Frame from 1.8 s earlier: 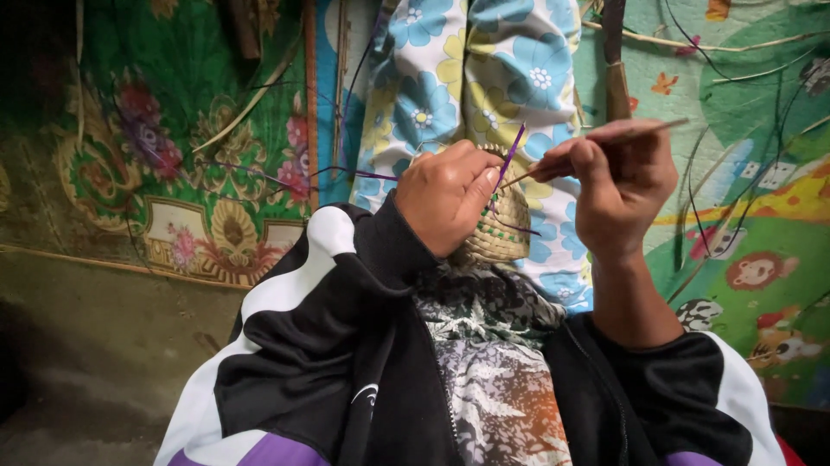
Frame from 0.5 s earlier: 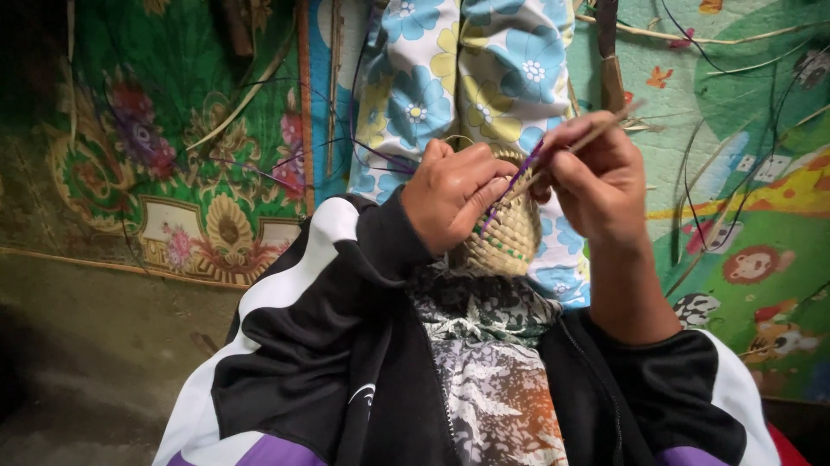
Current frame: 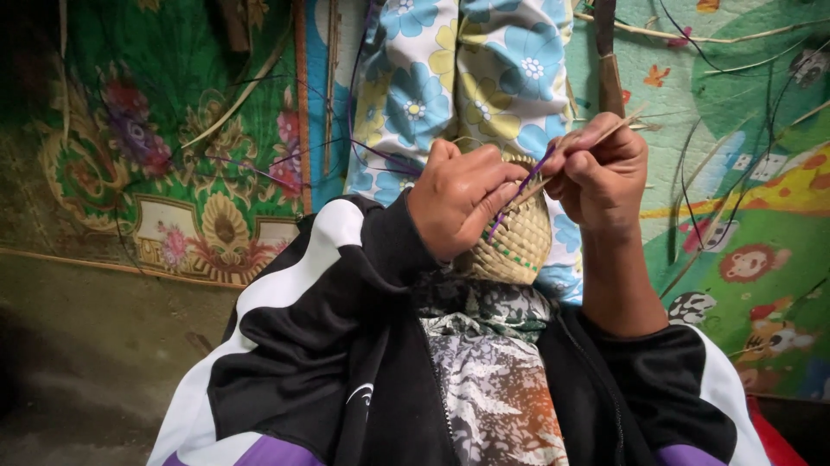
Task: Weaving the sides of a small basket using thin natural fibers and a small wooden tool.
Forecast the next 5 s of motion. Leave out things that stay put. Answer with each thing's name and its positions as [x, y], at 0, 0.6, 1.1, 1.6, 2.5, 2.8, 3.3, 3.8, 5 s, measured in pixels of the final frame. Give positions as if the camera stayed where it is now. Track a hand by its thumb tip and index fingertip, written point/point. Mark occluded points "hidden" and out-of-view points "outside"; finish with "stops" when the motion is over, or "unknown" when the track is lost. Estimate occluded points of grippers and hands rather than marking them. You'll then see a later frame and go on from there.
small woven basket: [511, 230] [505, 209] [496, 209] [489, 204] [472, 203] stops
thin pointed wooden tool: [578, 155] [566, 137] [568, 137] [554, 130] [540, 148] [542, 150] [546, 149] [548, 162] [528, 139]
long purple fiber strand: [386, 158] [384, 150] [385, 136] [387, 126] [391, 110] [391, 111] [390, 111] [393, 109] [375, 104]
left hand: [519, 188]/[527, 179] [514, 176]/[517, 165] [505, 166]/[508, 165] [491, 156]/[498, 133] [460, 186]/[451, 197] [453, 192]/[444, 203] [457, 190]/[451, 200] [473, 187]/[450, 189] [480, 148]/[480, 127]
right hand: [576, 159]/[584, 151] [556, 138]/[562, 138] [559, 147]/[564, 136] [549, 135]/[556, 127] [541, 145]/[551, 139] [544, 145]/[553, 140] [549, 145]/[557, 139] [558, 146]/[553, 134] [498, 156]/[500, 157]

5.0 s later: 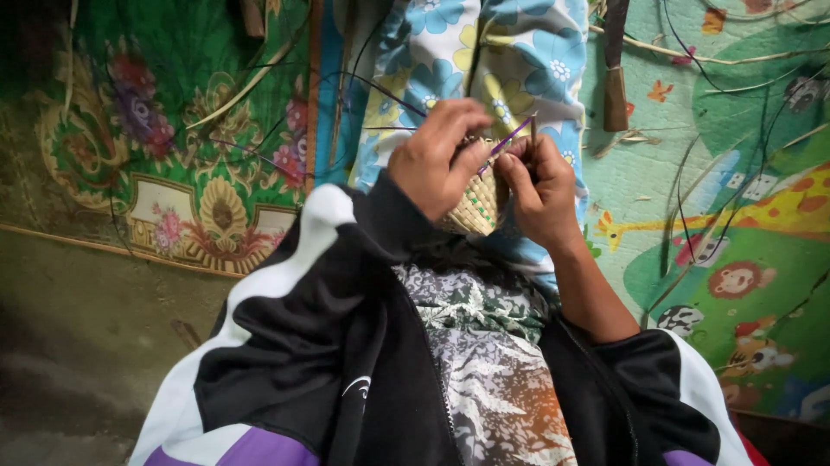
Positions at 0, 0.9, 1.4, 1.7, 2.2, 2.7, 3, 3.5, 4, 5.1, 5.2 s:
small woven basket: [476, 197] [481, 215] [480, 212] [479, 208] [484, 201] [487, 194] [485, 197] [494, 156] [499, 149] [503, 162] [483, 140]
thin pointed wooden tool: [534, 142] [566, 142] [576, 148] [571, 154] [578, 143] [578, 133] [622, 141] [675, 152] [656, 138] hidden hidden
left hand: [491, 146]/[491, 125] [491, 178]/[479, 189] [490, 187]/[478, 175] [489, 183]/[477, 176] [492, 176]/[480, 165] [495, 170]/[482, 157] [495, 169]/[481, 159] [498, 149]/[481, 136] [520, 128]/[492, 119] [536, 141]/[512, 122] [542, 151]/[526, 133]
right hand: [503, 157]/[506, 159] [532, 155]/[524, 160] [521, 143]/[526, 155] [502, 159]/[514, 143] [514, 150]/[522, 147] [511, 144]/[539, 110] [499, 148]/[512, 150] [695, 142]/[669, 138] [684, 132]/[642, 135] [629, 134]/[616, 137] [620, 137]/[607, 140]

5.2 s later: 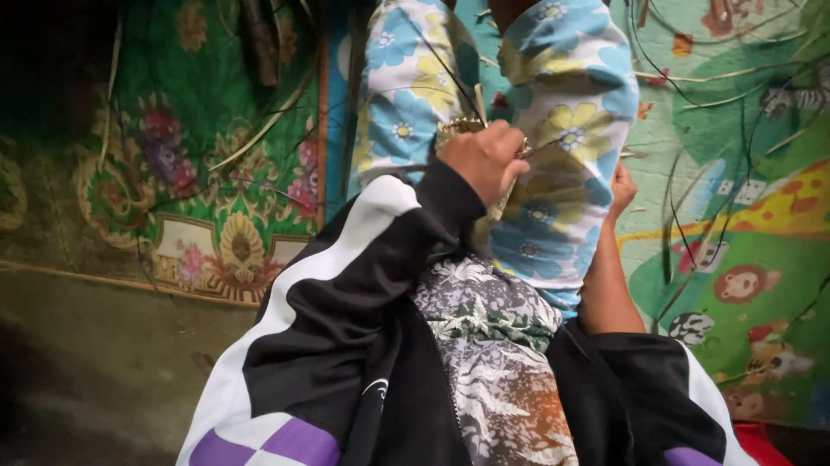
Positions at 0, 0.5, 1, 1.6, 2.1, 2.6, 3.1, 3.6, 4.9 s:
small woven basket: [473, 162] [475, 173] [468, 187] [466, 186] [471, 185] [468, 181] stops
long purple fiber strand: hidden [434, 64] [430, 64] [437, 59] [459, 64] [483, 90] [503, 83] [494, 80] [484, 138]
left hand: [528, 168]/[512, 153] [442, 158]/[445, 139] [479, 150]/[473, 146] [470, 139]/[470, 147] [479, 133]/[471, 147] [477, 146]/[468, 152] [472, 135]/[471, 130] [471, 133]/[466, 125] [467, 150]/[467, 142]
right hand: [604, 155]/[593, 159] [609, 128]/[613, 118] [483, 164]/[484, 145] [475, 156]/[482, 149] [477, 149]/[479, 151] [489, 147]/[483, 155] [496, 143]/[491, 139] [489, 144]/[487, 146] [499, 140]/[479, 137]

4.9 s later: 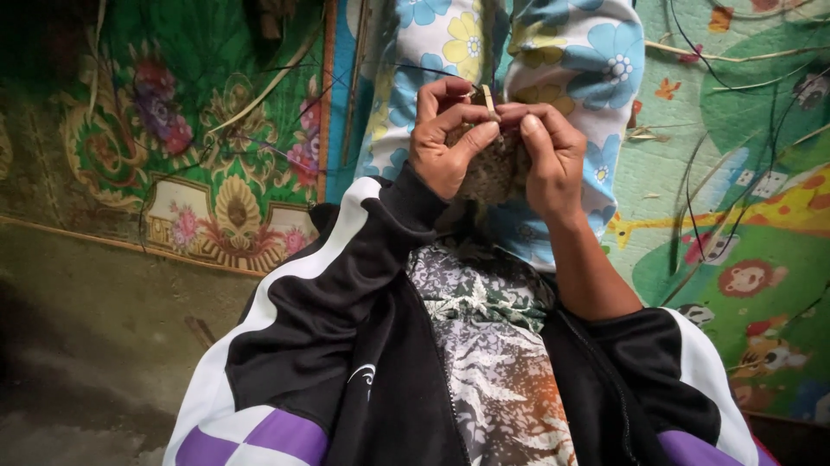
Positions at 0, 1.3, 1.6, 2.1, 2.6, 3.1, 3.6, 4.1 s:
long purple fiber strand: [512, 119] [586, 116] [602, 89] [572, 95] [578, 85] [586, 84] [607, 111] [566, 112]
left hand: [492, 131]/[493, 122] [501, 131]/[495, 129] [499, 123]/[487, 131] [497, 118]/[489, 131] [498, 115]/[491, 132] [509, 127]/[494, 130] [500, 135]/[489, 129] [494, 130]/[483, 128]
right hand: [529, 122]/[506, 117] [781, 105]/[784, 111] [572, 134]/[568, 124] [508, 124]/[511, 141] [512, 122]/[508, 138] [513, 127]/[507, 146] [734, 87]/[714, 92] outside

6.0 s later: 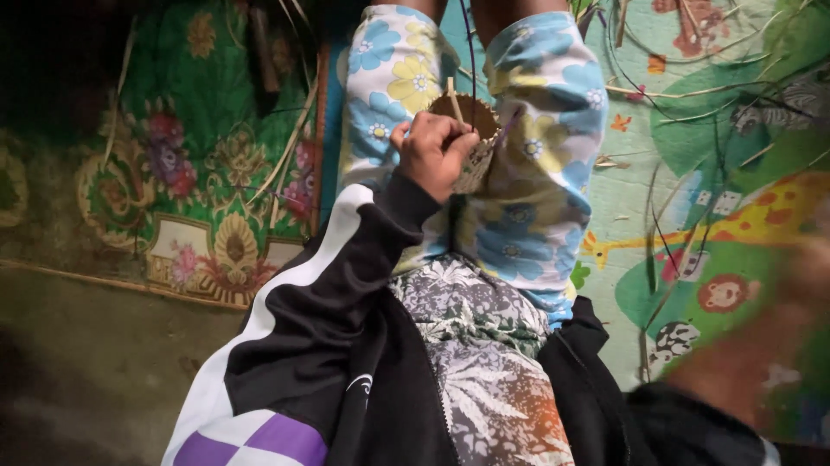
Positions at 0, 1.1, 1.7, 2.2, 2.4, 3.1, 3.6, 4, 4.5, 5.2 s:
small woven basket: [468, 142] [464, 149] [464, 148] [463, 146] [464, 144] [466, 147] [457, 148] [455, 150] [451, 151] [460, 138]
long purple fiber strand: hidden [508, 131] [478, 140] [472, 144] [472, 144] [478, 90] [414, 76] [414, 79] [461, 139] [480, 194]
left hand: [482, 137]/[463, 142] [472, 145]/[461, 147] [469, 147]/[461, 150] [474, 146]/[464, 145] [471, 143]/[456, 148] [462, 128]/[456, 129] [445, 144]/[438, 150] [440, 142]/[429, 153] [432, 115]/[424, 106] [457, 152]/[455, 145]
right hand: [800, 199]/[796, 189] [488, 142]/[487, 147] [477, 146]/[475, 142] [476, 153]/[475, 146] [476, 150]/[474, 145] [472, 159]/[471, 140] [462, 163]/[458, 151] [458, 163]/[458, 158] [466, 153]/[464, 146] [460, 182]/[470, 180]

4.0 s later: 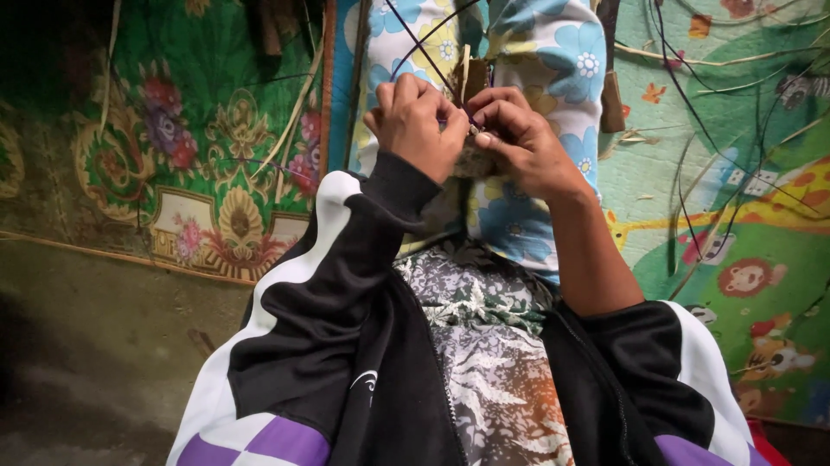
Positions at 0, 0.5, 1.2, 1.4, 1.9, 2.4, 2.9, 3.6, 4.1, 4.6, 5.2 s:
long purple fiber strand: [425, 39] [479, 113] [499, 176] [559, 189] [477, 197] [528, 264] [315, 169] [459, 138] [371, 173] [474, 110] [472, 114]
left hand: [455, 113]/[442, 127] [446, 84]/[437, 74] [474, 128]/[472, 120] [485, 137]/[472, 121] [478, 130]/[478, 120] [451, 141]/[445, 144] [152, 134]/[140, 145] [454, 103]/[451, 47] [132, 82]/[96, 91] [483, 111]/[467, 116] [480, 69]/[473, 65]
right hand: [474, 139]/[474, 133] [485, 129]/[482, 120] [476, 163]/[488, 160] [475, 164]/[481, 163] [504, 113]/[489, 107] [485, 112]/[491, 116] [489, 113]/[488, 118] [514, 119]/[496, 87] [503, 120]/[486, 94] [487, 129]/[484, 114] [483, 133]/[479, 116]

